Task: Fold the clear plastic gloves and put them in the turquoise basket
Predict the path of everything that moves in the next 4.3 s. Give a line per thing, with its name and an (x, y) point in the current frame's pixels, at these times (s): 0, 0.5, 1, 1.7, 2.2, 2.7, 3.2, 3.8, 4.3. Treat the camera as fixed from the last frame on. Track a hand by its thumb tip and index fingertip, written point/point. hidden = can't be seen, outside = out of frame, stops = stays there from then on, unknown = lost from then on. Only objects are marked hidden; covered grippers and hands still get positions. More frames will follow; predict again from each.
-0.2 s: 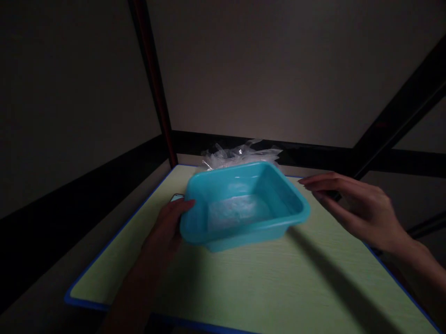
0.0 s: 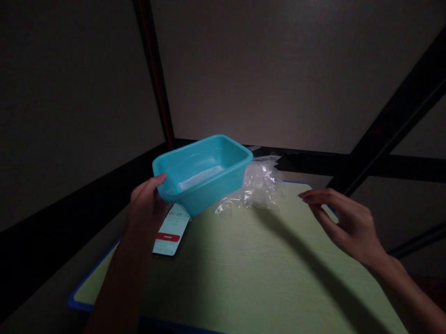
clear plastic glove: hidden hidden hidden (246, 180) (287, 229) (260, 229) (261, 243) (269, 252) (271, 260)
right hand: (313, 207)/(304, 207) (265, 235)/(256, 240) (264, 244)/(256, 250) (259, 250)/(257, 258) (273, 219)/(262, 212) (276, 222)/(276, 202) (277, 224)/(281, 211) (279, 228)/(282, 201) (276, 235)/(276, 239)

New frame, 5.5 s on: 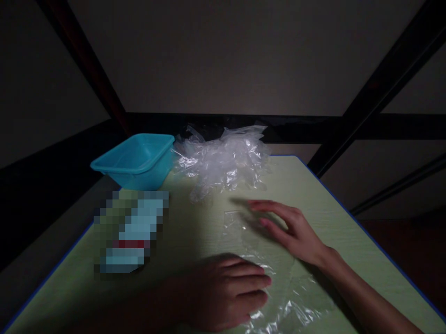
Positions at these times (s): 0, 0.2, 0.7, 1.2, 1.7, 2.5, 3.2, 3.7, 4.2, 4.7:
clear plastic glove: (273, 274) (274, 273) (274, 270) (275, 271) (276, 271) (270, 274) (261, 266) (255, 268) (257, 273) (258, 270)
left hand: (256, 321)/(268, 304) (253, 321)/(266, 302) (258, 318)/(266, 302) (255, 323)/(271, 302) (254, 325)/(271, 304) (250, 291)/(264, 267) (232, 242)/(240, 226) (234, 274)/(246, 238) (234, 269)/(240, 234) (234, 252)/(235, 228)
right hand: (261, 220)/(247, 209) (249, 281)/(226, 279) (254, 214)/(250, 186) (240, 255)/(226, 225) (253, 225)/(246, 195) (258, 220)/(253, 203) (257, 201)/(253, 204) (243, 206)/(247, 201) (255, 215)/(250, 204) (256, 225)/(251, 223)

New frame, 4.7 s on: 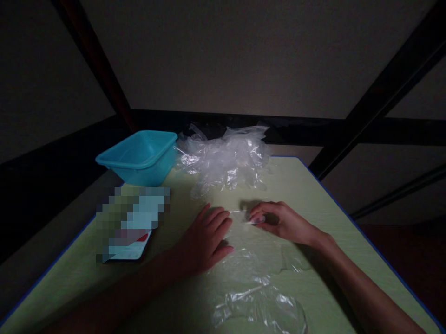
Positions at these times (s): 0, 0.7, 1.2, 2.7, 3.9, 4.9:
clear plastic glove: (254, 267) (256, 268) (255, 261) (253, 247) (252, 243) (244, 233)
left hand: (232, 248)/(234, 226) (234, 252)/(238, 226) (224, 230)/(228, 221) (228, 242)/(228, 250) (220, 277)/(225, 269) (211, 253)/(217, 249)
right hand: (254, 223)/(249, 221) (253, 230)/(242, 212) (260, 215)/(249, 205) (266, 209)/(255, 200) (282, 299)/(270, 299) (267, 233)/(268, 239)

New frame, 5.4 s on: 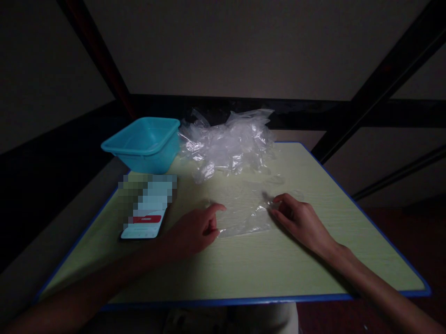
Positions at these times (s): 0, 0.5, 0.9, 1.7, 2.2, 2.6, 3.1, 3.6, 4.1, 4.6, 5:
clear plastic glove: (249, 210) (254, 209) (255, 208) (254, 209) (255, 209) (254, 209) (253, 209) (249, 208) (252, 207) (260, 218) (261, 224)
left hand: (215, 233)/(226, 213) (234, 278)/(249, 233) (236, 294)/(248, 234) (235, 292)/(248, 235) (235, 292)/(248, 236) (234, 293)/(246, 235) (218, 225)/(225, 199) (202, 202)/(209, 195) (204, 205)/(212, 199) (221, 232)/(229, 222) (223, 228)/(225, 230)
right hand: (273, 209)/(272, 206) (251, 290)/(245, 228) (254, 291)/(250, 231) (278, 278)/(275, 229) (254, 241)/(259, 200) (254, 241)/(262, 201) (250, 241)/(255, 202) (212, 241)/(216, 250) (212, 237)/(215, 247) (262, 271)/(256, 279) (266, 298)/(258, 281)

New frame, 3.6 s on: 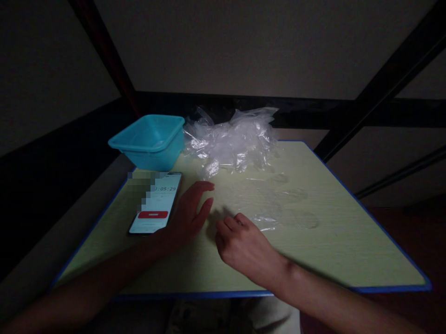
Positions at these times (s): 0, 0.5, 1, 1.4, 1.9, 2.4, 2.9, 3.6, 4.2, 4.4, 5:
clear plastic glove: (255, 204) (257, 204) (266, 214) (267, 220) (264, 232) (269, 250) (269, 252) (269, 251) (271, 251) (274, 236) (273, 220)
left hand: (209, 198)/(216, 191) (210, 201)/(218, 195) (227, 228)/(234, 218) (229, 223)/(231, 226) (231, 240)/(234, 245) (244, 283)/(244, 282) (237, 242)/(241, 237) (237, 237)/(239, 238) (237, 234)/(235, 238) (236, 229)/(232, 237) (239, 216)/(237, 222)
right hand: (218, 236)/(222, 245) (218, 233)/(221, 242) (269, 264)/(263, 272) (273, 289)/(264, 274) (274, 295)/(267, 261) (315, 281)/(291, 260) (315, 282)/(291, 260) (313, 278)/(298, 262) (321, 272)/(301, 262) (317, 259)/(309, 269) (302, 225)/(305, 246)

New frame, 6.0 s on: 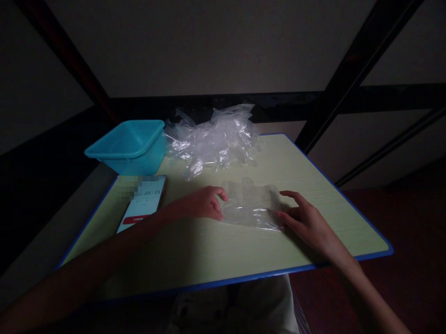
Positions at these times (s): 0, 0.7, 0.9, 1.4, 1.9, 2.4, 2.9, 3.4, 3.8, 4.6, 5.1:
clear plastic glove: (251, 207) (250, 206) (250, 206) (252, 207) (255, 206) (253, 206) (255, 206) (251, 207) (247, 204) (243, 205) (240, 202)
left hand: (221, 220)/(226, 205) (222, 218)/(229, 201) (220, 220)/(229, 201) (226, 210)/(233, 198) (253, 217)/(253, 195) (252, 218)/(253, 195) (247, 216)/(249, 191) (228, 234)/(233, 224) (213, 214)/(223, 210) (210, 209)/(218, 210) (212, 211)/(218, 212)
right hand: (278, 210)/(276, 196) (279, 218)/(280, 198) (280, 220)/(279, 199) (290, 218)/(279, 208) (255, 214)/(255, 193) (255, 215)/(256, 193) (262, 223)/(256, 197) (279, 256)/(269, 236) (253, 260)/(244, 242) (243, 243)/(243, 251) (251, 239)/(240, 245)

